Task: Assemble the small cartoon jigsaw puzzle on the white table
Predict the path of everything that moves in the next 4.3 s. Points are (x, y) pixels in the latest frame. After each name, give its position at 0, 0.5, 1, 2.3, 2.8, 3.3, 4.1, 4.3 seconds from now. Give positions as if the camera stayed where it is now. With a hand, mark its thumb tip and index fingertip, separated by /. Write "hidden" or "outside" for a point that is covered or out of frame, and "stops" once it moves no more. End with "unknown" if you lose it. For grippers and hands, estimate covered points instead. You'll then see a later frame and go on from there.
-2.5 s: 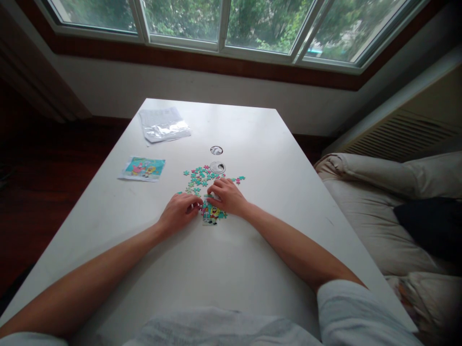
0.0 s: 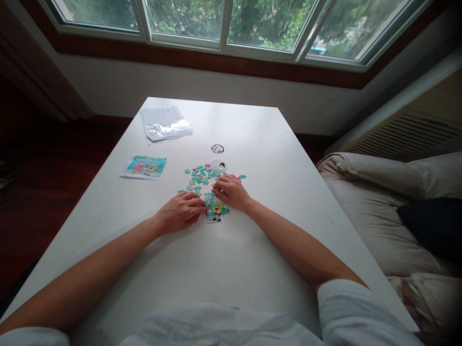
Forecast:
left hand: (200, 214)/(209, 213) (200, 214)/(209, 213) (199, 217)/(206, 216) (191, 197)/(198, 191) (194, 201)/(202, 198) (197, 208)/(206, 207) (197, 213)/(208, 207) (197, 212)/(208, 206)
right hand: (213, 190)/(215, 192) (214, 190)/(216, 192) (215, 188)/(217, 190) (212, 166)/(210, 163) (206, 165)/(206, 164) (207, 164)/(204, 164) (208, 164)/(206, 163) (206, 168)/(207, 165)

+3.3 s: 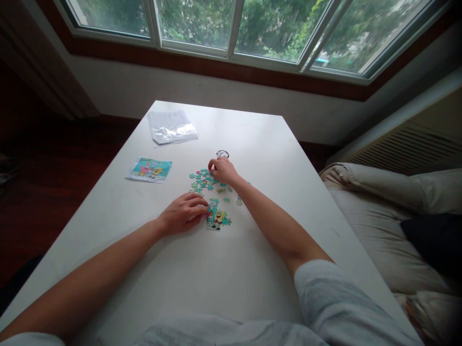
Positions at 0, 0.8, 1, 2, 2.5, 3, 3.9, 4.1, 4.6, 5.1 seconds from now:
partly assembled cartoon puzzle section: (216, 216) (218, 212) (218, 212) (215, 205) (214, 207) (214, 207) (217, 206) (218, 207) (217, 208) (217, 212)
pink jigsaw piece: (212, 172) (213, 171) (212, 173) (212, 171) (209, 187) (206, 197) (207, 205) (208, 206) (206, 208) (205, 210)
left hand: (202, 215)/(210, 214) (202, 219)/(213, 214) (202, 219)/(213, 213) (198, 207)/(207, 201) (198, 201)/(203, 196) (204, 203)/(206, 198) (206, 210)/(209, 209) (206, 211)/(209, 209) (205, 210)/(208, 209) (206, 213)/(205, 210)
right hand: (212, 170)/(209, 169) (213, 169)/(211, 169) (211, 173)/(212, 171) (213, 171)/(212, 169) (210, 186)/(209, 180) (207, 198)/(207, 193) (224, 196)/(222, 196) stops

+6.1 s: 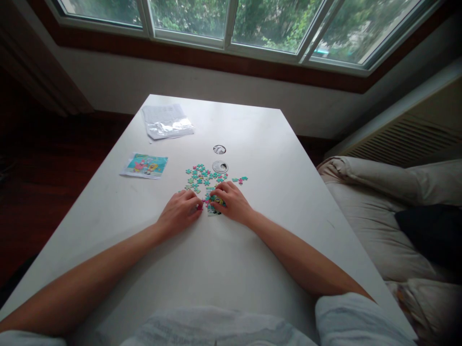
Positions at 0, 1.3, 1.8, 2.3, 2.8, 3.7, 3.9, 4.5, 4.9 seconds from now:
pink jigsaw piece: (200, 206) (201, 206) (201, 206) (201, 208) (201, 205) (201, 204) (201, 204) (193, 203) (189, 202)
pink jigsaw piece: (240, 182) (240, 182) (240, 182) (240, 182) (245, 181) (252, 180) (249, 182) (204, 203) (201, 203)
left hand: (200, 209)/(202, 209) (201, 208)/(204, 205) (200, 210)/(206, 207) (201, 209)/(200, 209) (194, 203)/(189, 206) (197, 205)/(197, 205) (197, 206)/(198, 206) (197, 202)/(198, 203) (181, 195)/(193, 195)
right hand: (211, 203)/(210, 197) (209, 205)/(207, 199) (208, 205)/(207, 198) (209, 204)/(207, 198) (220, 192)/(218, 191) (251, 183)/(247, 180) (249, 185)/(247, 182) (208, 204)/(211, 203) (202, 206)/(204, 207)

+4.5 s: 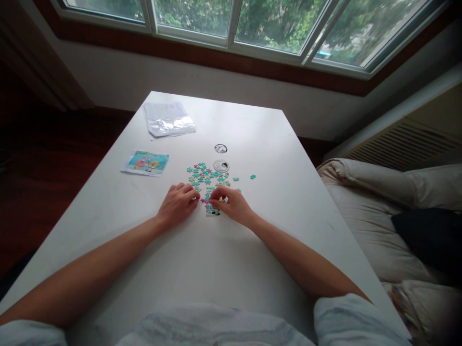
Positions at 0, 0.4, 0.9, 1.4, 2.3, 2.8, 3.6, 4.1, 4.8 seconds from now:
left hand: (198, 200)/(199, 201) (183, 193)/(194, 193) (192, 196)/(196, 197) (203, 208)/(203, 203) (202, 207)/(205, 203) (204, 207)/(205, 204) (204, 207)/(204, 208) (201, 210)/(207, 211) (184, 186)/(188, 187)
right hand: (210, 202)/(212, 202) (203, 204)/(206, 206) (213, 191)/(211, 192) (214, 201)/(212, 198) (214, 202)/(212, 199) (214, 202)/(212, 198) (214, 202)/(212, 199) (216, 201)/(212, 198) (218, 198)/(215, 199)

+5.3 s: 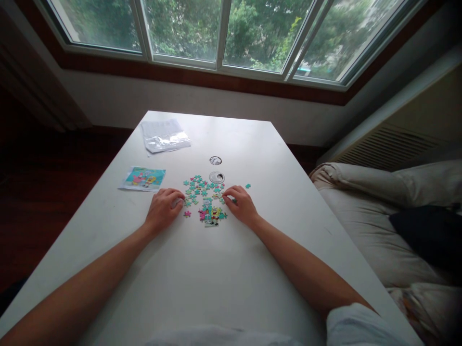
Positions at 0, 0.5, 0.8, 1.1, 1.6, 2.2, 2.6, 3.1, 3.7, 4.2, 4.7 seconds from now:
left hand: (182, 201)/(185, 199) (181, 200)/(187, 199) (183, 203)/(188, 201) (185, 205)/(188, 195) (187, 208)/(192, 199) (193, 211)/(198, 200) (191, 209)/(198, 200) (184, 202)/(190, 195) stops
right hand: (226, 197)/(223, 199) (230, 193)/(227, 195) (230, 193)/(228, 195) (232, 192)/(228, 194) (232, 192)/(228, 193) (217, 201)/(210, 193) (213, 203)/(207, 194) (236, 189)/(230, 187) (252, 187)/(249, 188) (253, 186)/(249, 185) (232, 188)/(230, 185)

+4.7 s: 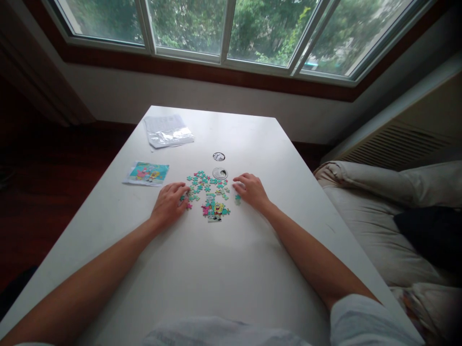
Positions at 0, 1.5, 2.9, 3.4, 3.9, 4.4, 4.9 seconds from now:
turquoise jigsaw piece: hidden (230, 181) (230, 185) (230, 184) (232, 183) (231, 182) (219, 187)
left hand: (187, 198)/(191, 190) (214, 243)/(223, 230) (215, 247)/(224, 235) stops
right hand: (235, 184)/(233, 182) (232, 184)/(226, 178) (230, 186)/(230, 182) (229, 184)/(230, 181) (231, 183)/(233, 181) (231, 184)/(232, 181) (220, 191)/(220, 188)

